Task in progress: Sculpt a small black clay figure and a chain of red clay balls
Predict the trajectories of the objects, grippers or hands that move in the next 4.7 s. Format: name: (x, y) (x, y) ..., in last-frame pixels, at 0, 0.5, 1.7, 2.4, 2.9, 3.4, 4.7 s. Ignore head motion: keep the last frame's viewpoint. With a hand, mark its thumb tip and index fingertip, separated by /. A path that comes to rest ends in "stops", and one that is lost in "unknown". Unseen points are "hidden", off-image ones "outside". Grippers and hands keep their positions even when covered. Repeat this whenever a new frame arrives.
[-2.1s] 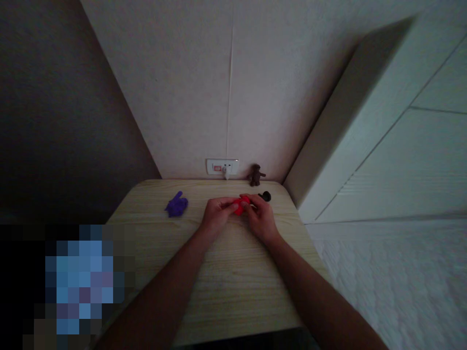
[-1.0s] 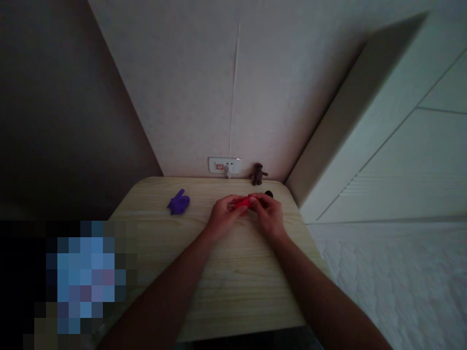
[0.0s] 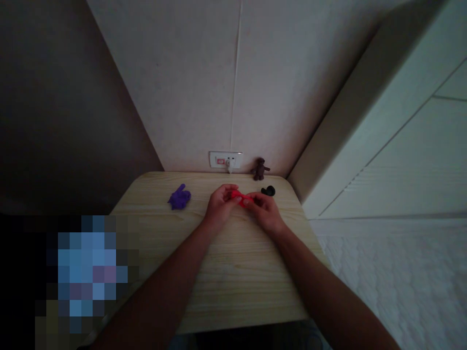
left hand: (243, 198)/(237, 189) (243, 194)/(239, 188) (243, 194)/(244, 198) (236, 186)/(236, 191) (242, 191)/(240, 192) (243, 192)/(240, 198) (248, 200)/(245, 194)
right hand: (242, 200)/(243, 202) (245, 196)/(245, 200) (244, 195)/(244, 199) (240, 196)/(243, 193) (241, 200)/(247, 191) (244, 203)/(244, 202) (245, 196)/(247, 196)

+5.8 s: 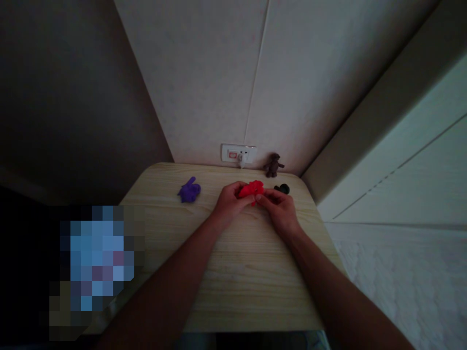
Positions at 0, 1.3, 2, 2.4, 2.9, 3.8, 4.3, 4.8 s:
red clay piece: (252, 190) (253, 189) (253, 186) (255, 193) (256, 192) (253, 197) (252, 197) (251, 201)
left hand: (259, 196)/(253, 191) (256, 196)/(251, 188) (256, 192)/(251, 186) (255, 200)/(256, 189) (256, 195)/(256, 188) (256, 198)/(253, 201) (254, 194)/(257, 196) (257, 192)/(255, 192)

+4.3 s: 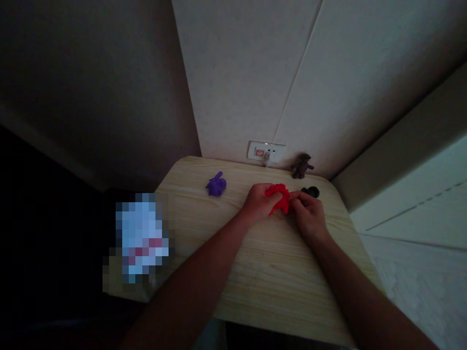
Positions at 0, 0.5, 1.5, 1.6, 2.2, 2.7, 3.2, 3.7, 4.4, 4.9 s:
red clay piece: (279, 197) (278, 202) (281, 201) (280, 201) (281, 202) (277, 199) (281, 198) (278, 192) (280, 189) (280, 187)
left hand: (281, 194)/(283, 197) (284, 193)/(282, 193) (293, 191)/(284, 192) (293, 193)/(285, 194) (295, 193)/(286, 194) (289, 188)/(281, 188) (293, 195)/(283, 190) (292, 192)/(282, 185) (290, 192)/(287, 185) (291, 196)/(284, 187)
right hand: (287, 198)/(284, 202) (283, 196)/(282, 197) (289, 192)/(286, 191) (290, 192)/(287, 194) (290, 191)/(288, 197) (286, 193)/(284, 196) (290, 192)/(287, 195) (286, 195)/(286, 194) (295, 192)/(291, 189) (285, 197)/(285, 200)

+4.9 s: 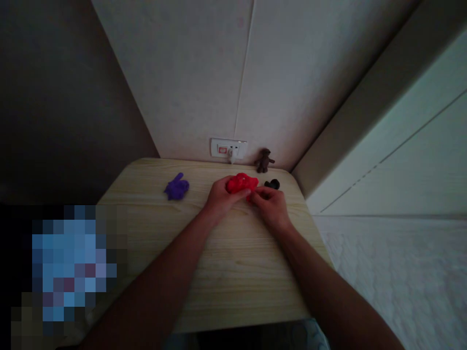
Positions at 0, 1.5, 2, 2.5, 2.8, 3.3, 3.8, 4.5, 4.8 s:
red clay piece: (242, 184) (240, 183) (240, 189) (238, 187) (243, 189) (244, 194) (249, 187) (250, 182) (249, 181)
left hand: (253, 191)/(246, 183) (251, 191)/(241, 175) (253, 191)/(246, 180) (250, 182)/(244, 185) (244, 177)/(242, 181) (249, 182)/(245, 188) (243, 177)/(242, 178) (250, 184)/(247, 183) (251, 190)/(249, 183)
right hand: (248, 192)/(248, 196) (248, 193)/(248, 194) (248, 191)/(250, 192) (246, 196)/(247, 195) (252, 191)/(254, 190) (249, 191)/(248, 192) (254, 185)/(255, 181) (253, 188)/(252, 188) (251, 188)/(252, 187)

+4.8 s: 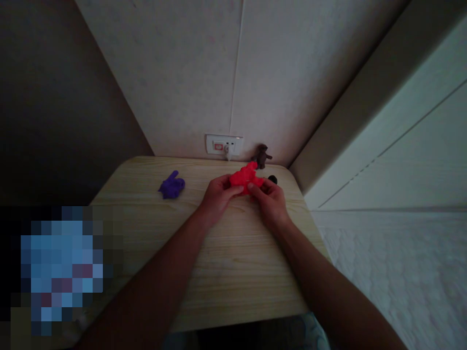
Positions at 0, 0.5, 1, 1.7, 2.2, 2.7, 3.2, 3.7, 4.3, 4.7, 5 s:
red clay piece: (245, 178) (241, 184) (239, 189) (238, 189) (242, 186) (244, 183) (245, 179) (241, 184) (246, 184) stops
left hand: (247, 187)/(245, 179) (248, 188)/(248, 186) (241, 191)/(238, 188) (245, 180)/(241, 181) (244, 176)/(242, 177) (250, 189)/(240, 180) (247, 187)/(236, 170) (247, 190)/(240, 182) (248, 183)/(244, 176) (248, 187)/(249, 181) (247, 189)/(253, 179)
right hand: (247, 184)/(249, 183) (247, 186)/(254, 177) (247, 185)/(246, 181) (247, 187)/(246, 180) (241, 189)/(248, 175) (256, 178)/(256, 175) (248, 185)/(247, 181) (246, 190)/(245, 180) (254, 184)/(254, 174) (250, 188)/(250, 186) (248, 188)/(248, 189)

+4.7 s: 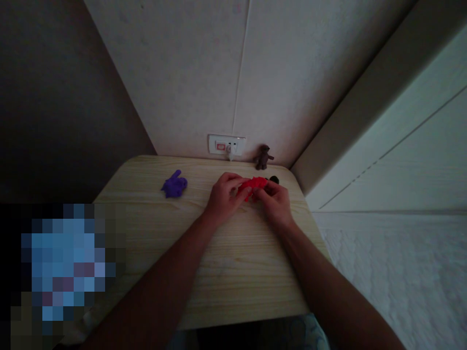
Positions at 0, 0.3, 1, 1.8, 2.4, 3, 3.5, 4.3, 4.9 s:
left hand: (250, 187)/(251, 181) (249, 189)/(255, 180) (250, 191)/(255, 192) (249, 186)/(251, 181) (248, 184)/(252, 182) (254, 188)/(252, 178) (251, 185)/(255, 184) (248, 187)/(248, 189) (248, 185)/(248, 189)
right hand: (252, 188)/(252, 186) (251, 188)/(250, 190) (251, 188)/(252, 193) (249, 185)/(252, 182) (254, 185)/(253, 184) (254, 184)/(254, 183) (260, 181)/(257, 184) (249, 188)/(256, 179) (252, 190)/(258, 180)

